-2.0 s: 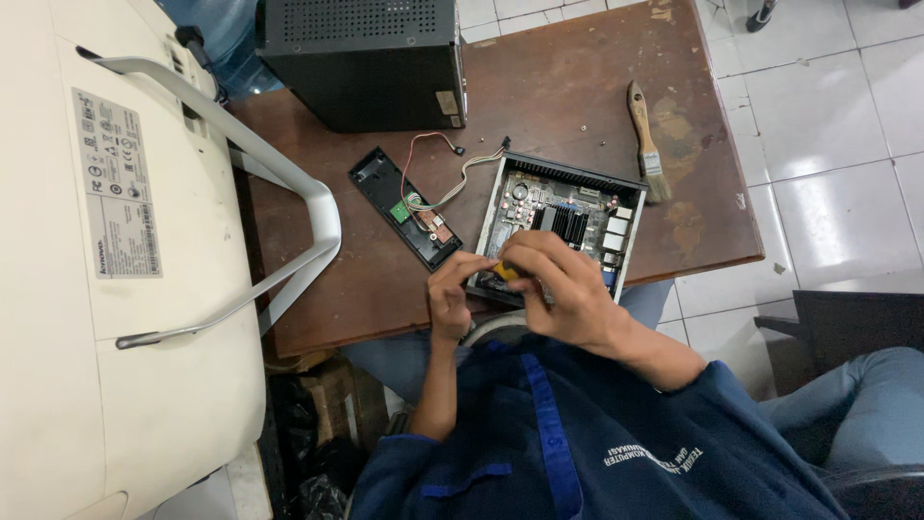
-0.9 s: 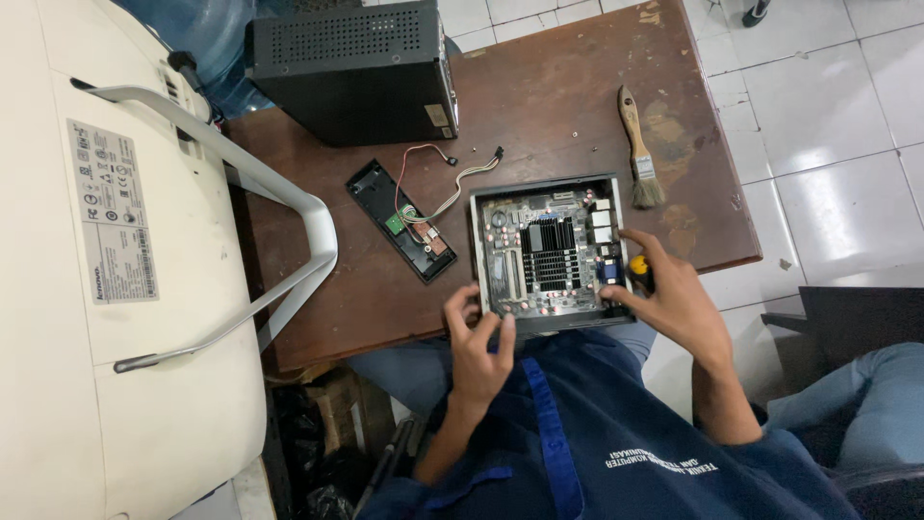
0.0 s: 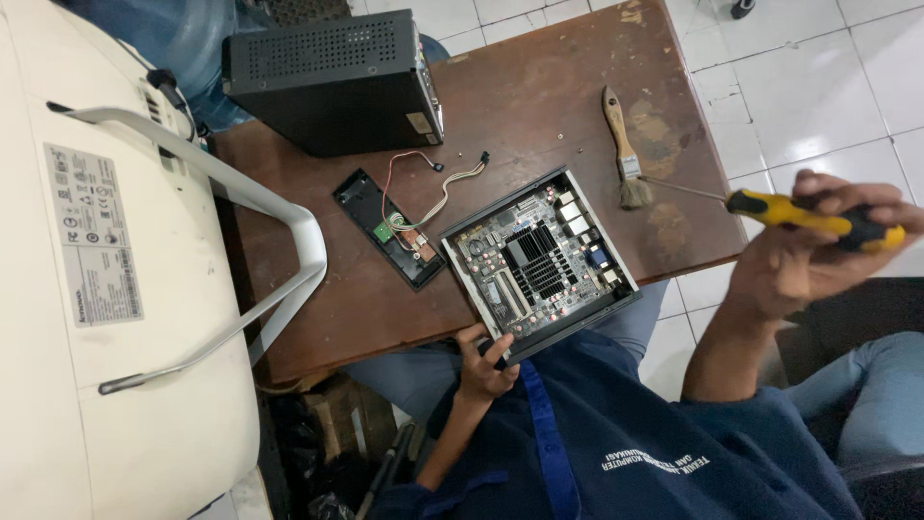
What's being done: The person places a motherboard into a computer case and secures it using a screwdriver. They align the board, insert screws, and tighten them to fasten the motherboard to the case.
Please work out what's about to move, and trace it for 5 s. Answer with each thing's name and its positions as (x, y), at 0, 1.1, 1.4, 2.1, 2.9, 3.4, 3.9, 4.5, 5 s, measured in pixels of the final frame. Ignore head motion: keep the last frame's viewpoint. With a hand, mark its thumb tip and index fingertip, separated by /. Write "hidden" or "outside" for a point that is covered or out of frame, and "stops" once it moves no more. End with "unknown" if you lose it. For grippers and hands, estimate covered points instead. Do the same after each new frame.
yellow and black screwdriver: (772, 209) (659, 160) (683, 180) (659, 174) (690, 187) (710, 185) (681, 155) (675, 159) (671, 158)
left hand: (515, 365)/(510, 336) (518, 363)/(510, 337) (519, 361)/(509, 335) (519, 367)/(513, 337) (480, 361)/(470, 329) (491, 276)/(499, 268) (471, 260)/(481, 263) stops
right hand: (825, 217)/(867, 220) (677, 154)/(707, 152) (712, 187)/(748, 181) (681, 175)/(715, 161) (737, 193)/(765, 186) (755, 188)/(783, 187) (724, 145)/(748, 144) (719, 147)/(743, 149) (715, 146)/(737, 146)

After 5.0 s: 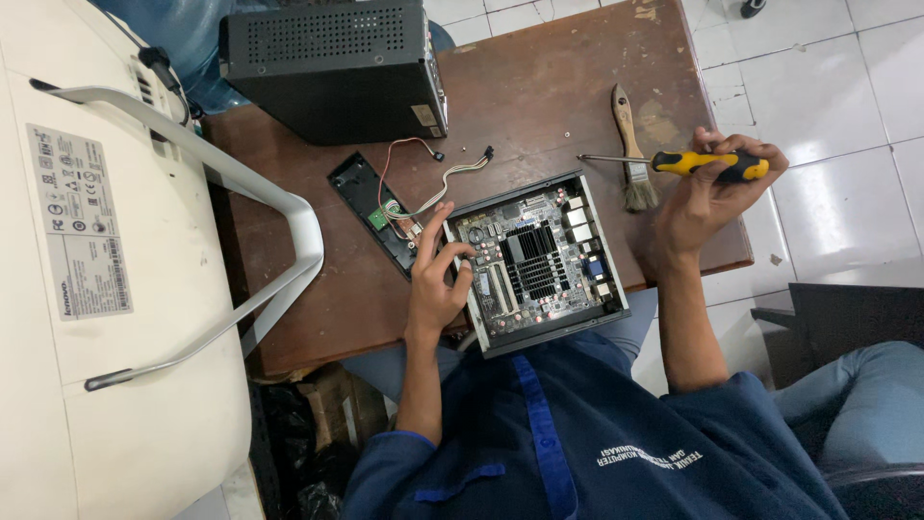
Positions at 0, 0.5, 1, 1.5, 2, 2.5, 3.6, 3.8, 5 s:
yellow and black screwdriver: (679, 162) (687, 166) (728, 203) (648, 262) (630, 270) (630, 272) (623, 276) (616, 283) (619, 286)
small metal screw: (580, 156) (586, 158) (593, 176) (518, 260) (513, 272) stops
left hand: (466, 258)/(478, 256) (464, 258)/(478, 258) (465, 259)/(463, 242) (523, 285)/(504, 242) (506, 272)/(511, 268) (506, 274)/(513, 268) (504, 273)/(513, 268) (505, 273)/(511, 268) (510, 279)/(516, 271)
right hand: (725, 152)/(748, 153) (734, 158)/(760, 159) (795, 212)/(840, 206) (714, 278)/(732, 254) (701, 276)/(721, 250) (701, 279)/(720, 254) (685, 290)/(712, 265) (669, 304)/(698, 278) (663, 306)/(691, 274)

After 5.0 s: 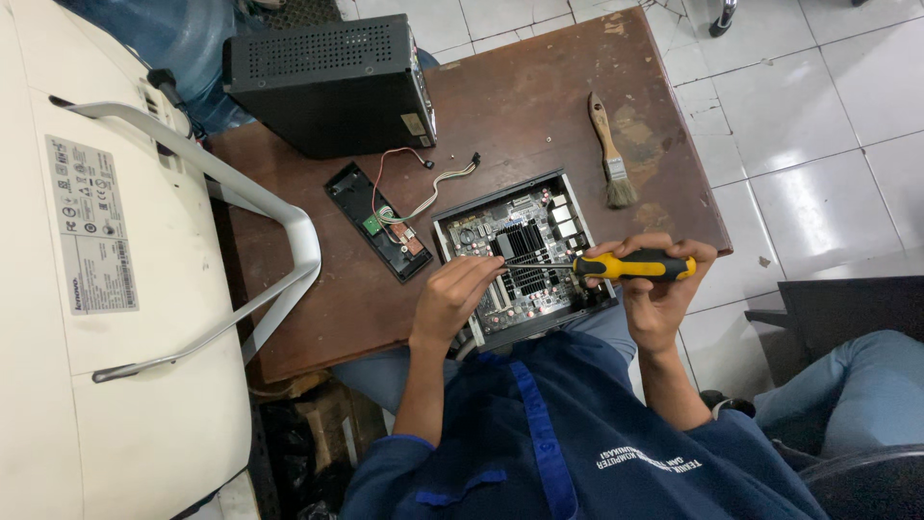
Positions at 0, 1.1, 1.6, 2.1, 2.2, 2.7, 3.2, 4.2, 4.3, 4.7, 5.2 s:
yellow and black screwdriver: (602, 266) (603, 267) (628, 267) (669, 242) (662, 235) (626, 212) (596, 199) (586, 200) (586, 200) (581, 197) (573, 188)
small metal screw: (504, 264) (502, 263) (518, 257) (552, 209) (553, 205) (534, 184) (529, 182) hidden hidden hidden hidden
left hand: (501, 270)/(506, 262) (500, 268)/(503, 255) (491, 283)/(482, 224) (465, 258)/(450, 231) (467, 264)/(454, 240) (527, 277)/(497, 239) (538, 265)/(494, 219) (547, 273)/(514, 214) stops
right hand: (643, 280)/(668, 250) (645, 284)/(670, 254) (676, 287)/(705, 256) (711, 266)/(745, 252) (697, 252)/(736, 249) (648, 233)/(691, 222) (598, 223)/(640, 204) (584, 217)/(619, 192) (585, 216)/(620, 191) (581, 209)/(615, 187) (597, 209)/(604, 178)

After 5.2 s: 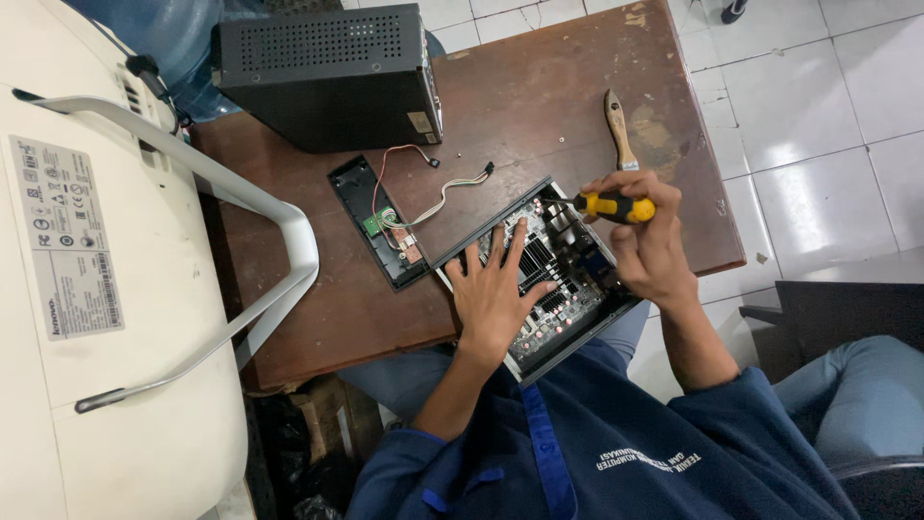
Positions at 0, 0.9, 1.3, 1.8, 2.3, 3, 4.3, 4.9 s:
yellow and black screwdriver: (593, 204) (585, 184) (585, 180) (573, 185) (575, 185) stops
left hand: (558, 281)/(521, 219) (559, 283)/(519, 219) (559, 283)/(518, 220) (560, 283)/(517, 221) (560, 283)/(515, 222) (560, 284)/(513, 223) (448, 258)/(452, 229) (449, 260)/(449, 229)
right hand: (619, 229)/(626, 193) (593, 190)/(601, 151) (594, 176)/(594, 153) (567, 194)/(574, 157) (575, 181)/(571, 157) (592, 173)/(573, 151) (573, 185)/(574, 154) (575, 179)/(586, 148)

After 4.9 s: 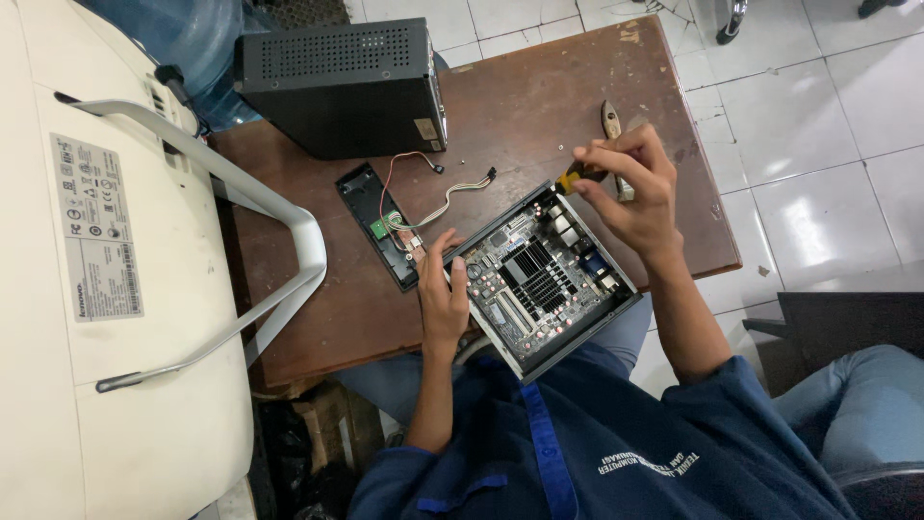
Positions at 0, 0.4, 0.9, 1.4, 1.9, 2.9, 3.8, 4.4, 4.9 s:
right hand: (572, 178)/(582, 150) (590, 175)/(581, 150) (591, 179)/(573, 155) (585, 173)/(567, 153) (580, 171)/(560, 152) (600, 177)/(571, 138) (577, 181)/(571, 154) (604, 167)/(568, 145) (579, 185)/(562, 175)

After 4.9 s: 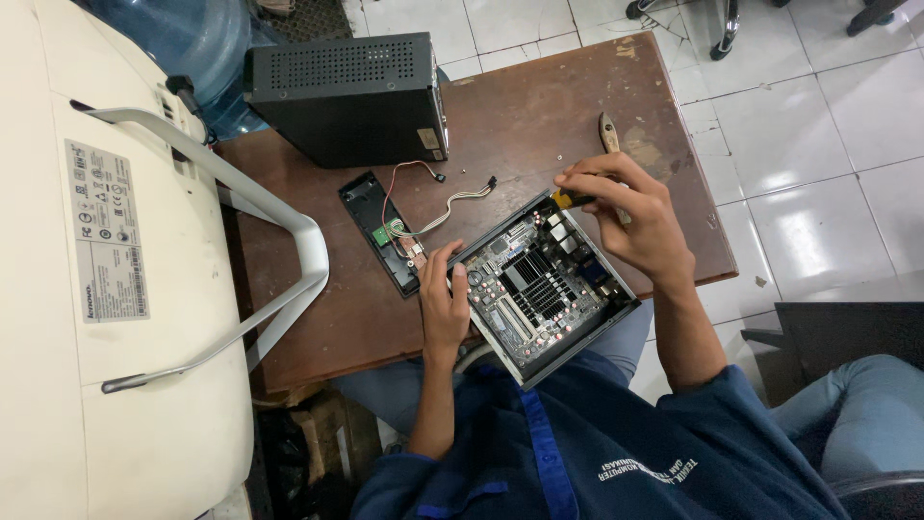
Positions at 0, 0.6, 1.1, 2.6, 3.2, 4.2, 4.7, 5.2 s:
yellow and black screwdriver: (566, 196) (569, 200) (586, 200) (574, 199) (584, 192) (574, 198) (586, 192) (572, 199)
right hand: (578, 192)/(561, 183) (565, 210)/(559, 186) (598, 200)/(589, 179) (573, 205)/(561, 189) (595, 187)/(575, 172) (572, 201)/(566, 185) (612, 199)/(588, 161) (594, 186)/(559, 182)

